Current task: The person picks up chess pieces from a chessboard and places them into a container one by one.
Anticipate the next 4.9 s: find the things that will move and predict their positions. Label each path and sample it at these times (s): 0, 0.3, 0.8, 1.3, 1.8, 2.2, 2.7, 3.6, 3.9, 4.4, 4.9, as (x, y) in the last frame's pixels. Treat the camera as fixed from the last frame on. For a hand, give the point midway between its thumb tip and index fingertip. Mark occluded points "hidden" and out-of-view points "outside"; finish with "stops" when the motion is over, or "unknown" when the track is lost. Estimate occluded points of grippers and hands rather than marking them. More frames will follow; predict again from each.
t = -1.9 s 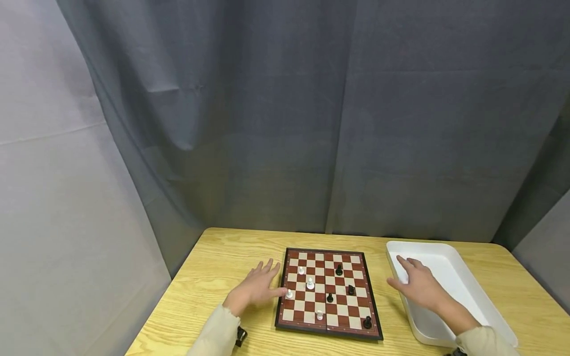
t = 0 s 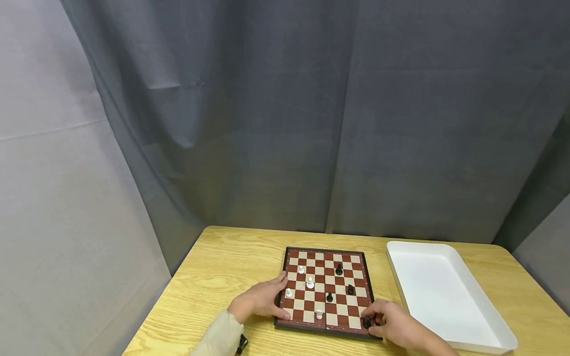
black chess piece: (367, 322) (368, 323) (368, 321) (370, 317) (378, 301) (389, 289) (399, 278) (403, 265) (404, 263) (411, 261) (410, 258)
right hand: (369, 320) (368, 321) (369, 320) (371, 316) (380, 299) (389, 289) (399, 278) (403, 266) (406, 265) (414, 262) (414, 259)

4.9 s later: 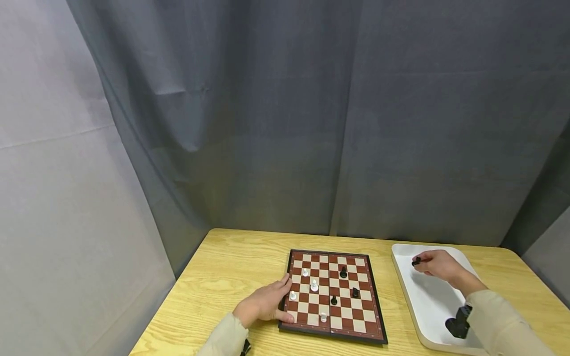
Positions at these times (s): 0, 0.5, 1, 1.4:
black chess piece: (416, 261) (405, 278) (405, 278) hidden
right hand: (419, 262) (420, 258) (406, 256) (387, 263)

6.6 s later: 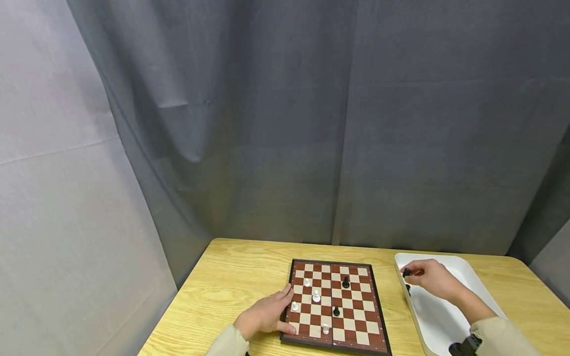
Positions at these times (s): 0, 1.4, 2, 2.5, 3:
black chess knight: (406, 273) (432, 271) (421, 283) (421, 283) hidden
right hand: (406, 274) (434, 271) (435, 267) (414, 267) (380, 270)

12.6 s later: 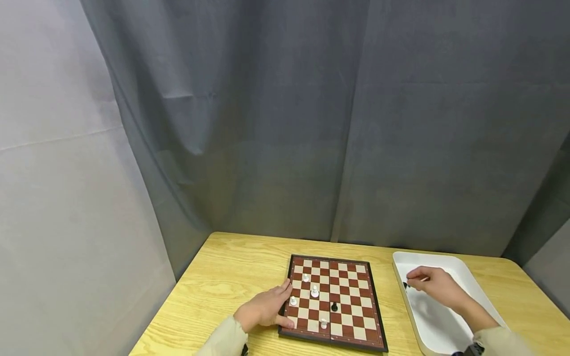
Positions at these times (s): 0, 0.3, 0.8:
right hand: (410, 277) (392, 276) (368, 284)

